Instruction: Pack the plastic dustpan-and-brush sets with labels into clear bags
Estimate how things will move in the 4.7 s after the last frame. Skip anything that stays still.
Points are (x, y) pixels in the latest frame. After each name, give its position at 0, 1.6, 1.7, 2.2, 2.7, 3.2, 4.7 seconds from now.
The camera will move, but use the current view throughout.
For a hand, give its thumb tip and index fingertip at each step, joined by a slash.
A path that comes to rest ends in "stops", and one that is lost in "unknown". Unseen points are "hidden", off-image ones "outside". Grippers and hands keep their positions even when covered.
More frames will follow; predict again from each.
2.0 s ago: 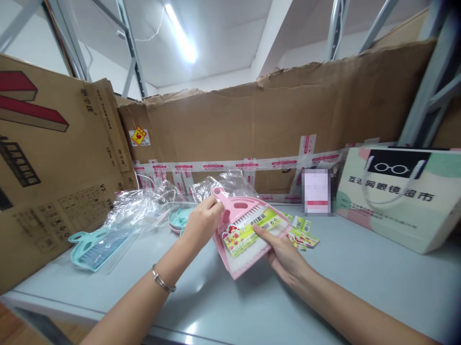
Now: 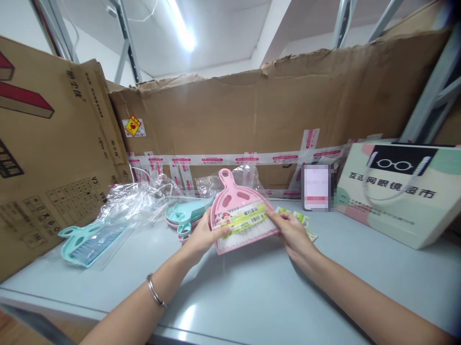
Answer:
pink dustpan-and-brush set with label and clear bag: (241, 215) (239, 203) (239, 202) (242, 200) (240, 204) (240, 204) hidden
left hand: (232, 228)/(224, 206) (220, 224)/(217, 195) (218, 222)/(221, 203) (218, 215)/(219, 210) (219, 214)/(220, 216) (223, 223)/(224, 216) (238, 234)/(241, 236)
right hand: (266, 209)/(272, 211) (260, 217)/(262, 218) (259, 216)/(261, 218) (267, 227)/(260, 196) (265, 213)/(264, 219) (263, 214)/(260, 208) unknown

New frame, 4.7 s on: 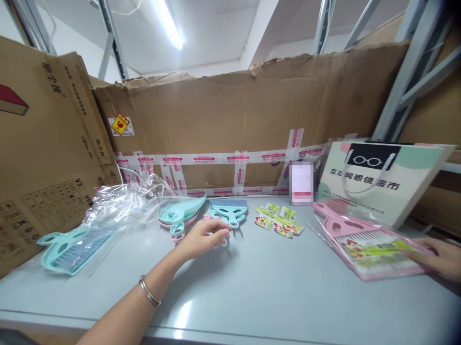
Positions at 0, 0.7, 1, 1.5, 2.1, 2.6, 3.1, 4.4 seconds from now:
teal plastic dustpan: (181, 210) (173, 210) (221, 195) (249, 220) (219, 203) (207, 193) (228, 208) (249, 238)
teal hand brush with blue bristles: (228, 211) (228, 211) (228, 211) (228, 211) (228, 211) (228, 216) (246, 231) (247, 234)
left hand: (231, 231)/(233, 233) (194, 207)/(198, 210) (194, 203)/(202, 209) (215, 208)/(222, 201) (204, 200)/(202, 196) (192, 192)/(190, 188) (215, 202)/(211, 184) (235, 218)/(238, 206)

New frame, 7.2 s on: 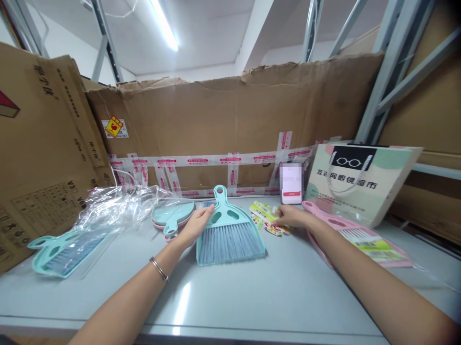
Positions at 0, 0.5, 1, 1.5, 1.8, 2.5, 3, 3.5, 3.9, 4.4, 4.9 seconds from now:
teal plastic dustpan: (228, 233) (218, 214) (218, 211) (227, 210) (228, 211) (232, 215) (232, 219) (226, 228) (223, 237) (230, 228) (228, 232)
teal hand brush with blue bristles: (227, 229) (217, 210) (214, 205) (222, 203) (223, 204) (225, 207) (226, 213) (219, 221) (215, 228) (225, 219) (223, 223)
green and yellow paper label: (277, 214) (259, 186) (231, 212) (237, 210) (238, 210) (239, 213) (238, 214) (232, 221) (226, 230) (234, 223) (227, 245)
clear plastic bag: hidden hidden hidden hidden hidden (143, 201) (147, 202) (183, 193) (201, 199) (217, 206) (217, 216)
left hand: (217, 206)/(218, 217) (198, 196)/(204, 205) (196, 198)/(205, 202) (224, 212)/(208, 200) (230, 218)/(214, 204) (231, 218)/(216, 205) (148, 207)/(147, 205) (183, 198)/(186, 199) (207, 204)/(207, 205) (220, 216)/(220, 213) (222, 212)/(224, 216)
right hand: (272, 225)/(280, 220) (256, 197)/(253, 198) (228, 218)/(231, 230) (231, 216)/(234, 229) (232, 218)/(235, 227) (238, 212)/(236, 208) (238, 215)/(238, 210) (233, 219)/(232, 212) (227, 226)/(224, 222) (234, 224)/(235, 217) (227, 241)/(224, 223)

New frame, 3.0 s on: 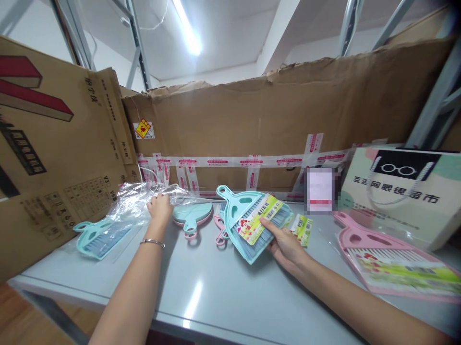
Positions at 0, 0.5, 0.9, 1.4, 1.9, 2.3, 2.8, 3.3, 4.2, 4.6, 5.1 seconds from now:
teal plastic dustpan: (252, 222) (247, 231) (244, 240) (250, 232) (248, 235) (252, 231) (269, 211) (275, 208) (253, 208) (249, 202) (255, 198)
teal hand brush with blue bristles: (246, 216) (239, 223) (235, 230) (245, 221) (244, 226) (249, 221) (263, 206) (271, 203) (249, 203) (246, 197) (253, 193)
green and yellow paper label: (260, 218) (253, 225) (247, 233) (256, 227) (249, 248) (257, 236) (278, 218) (280, 214) (256, 207) (251, 200) (257, 200)
clear plastic bag: (169, 198) (205, 192) (223, 200) (239, 208) (239, 218) (251, 223) (270, 210) (277, 209) (255, 209) (250, 206) (256, 199)
left hand: (170, 204)/(168, 202) (203, 198)/(205, 198) (227, 205)/(227, 206) (240, 218)/(240, 215) (243, 214)/(245, 219) (254, 230)/(260, 228) (254, 235)/(262, 231) (253, 222)/(247, 238) (240, 215)/(242, 218) (229, 206)/(231, 209) (233, 202)/(235, 197)
right hand: (260, 219)/(259, 214) (254, 222)/(252, 215) (248, 229)/(245, 225) (255, 228)/(256, 221) (248, 244)/(244, 225) (254, 234)/(254, 223) (268, 219)/(274, 208) (277, 215)/(282, 205) (267, 210)/(262, 212) (280, 232)/(273, 196) (286, 205)/(282, 208)

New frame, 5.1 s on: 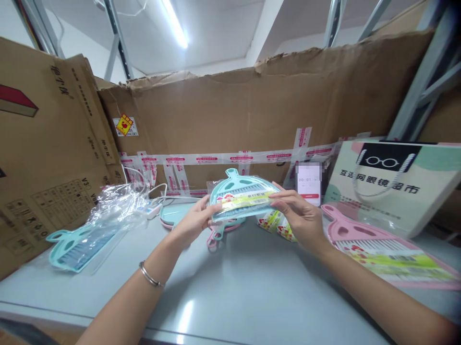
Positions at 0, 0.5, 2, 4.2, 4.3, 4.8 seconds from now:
teal plastic dustpan: (243, 197) (245, 194) (237, 207) (380, 247) stops
teal hand brush with blue bristles: (241, 192) (243, 188) (237, 202) (369, 235) stops
green and yellow paper label: (246, 199) (248, 198) (239, 216) (392, 256) stops
clear plastic bag: (243, 199) (245, 195) (237, 208) (380, 250) stops
teal plastic dustpan: (176, 214) (176, 214) (176, 214) (176, 214) (163, 218) (191, 196)
left hand: (221, 202)/(224, 197) (242, 229)/(225, 198) (225, 221)/(216, 209) (198, 208)/(202, 211) (196, 209)/(196, 214) (196, 203)/(196, 208)
right hand: (275, 203)/(272, 206) (277, 203)/(275, 206) (262, 223)/(258, 211) (398, 226)/(395, 215) (362, 201)/(363, 187) (290, 198)/(286, 196)

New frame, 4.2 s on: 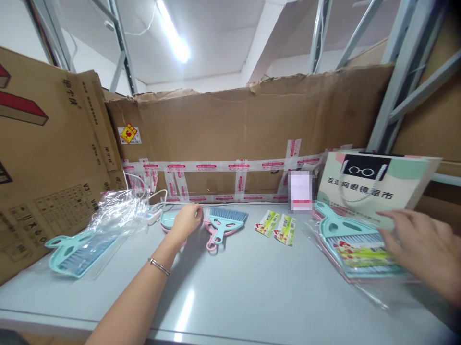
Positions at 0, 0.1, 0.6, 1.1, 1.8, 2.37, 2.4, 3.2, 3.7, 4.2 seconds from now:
teal plastic dustpan: (171, 218) (173, 218) (199, 200) (282, 242) (235, 211) (203, 190) (201, 189) (239, 228) (248, 232) (250, 241)
teal hand brush with blue bristles: (226, 220) (226, 220) (226, 220) (226, 220) (225, 221) (224, 222) (225, 220) (247, 231) (247, 238) (248, 247)
left hand: (198, 212)/(202, 215) (196, 214)/(197, 219) (197, 208)/(197, 212) (248, 256)/(260, 265) (216, 201)/(218, 202) (182, 189)/(182, 184) (179, 190)/(179, 183) (225, 208)/(234, 209) (238, 222)/(242, 212) (240, 224)/(243, 221)
right hand: (376, 227)/(375, 218) (344, 205)/(345, 193) (284, 202)/(280, 201) (287, 207)/(275, 218) (263, 211)/(254, 220) (234, 222)/(232, 223) (236, 218)/(233, 220) (256, 213)/(251, 209) (255, 217)/(249, 213) (250, 224)/(245, 219)

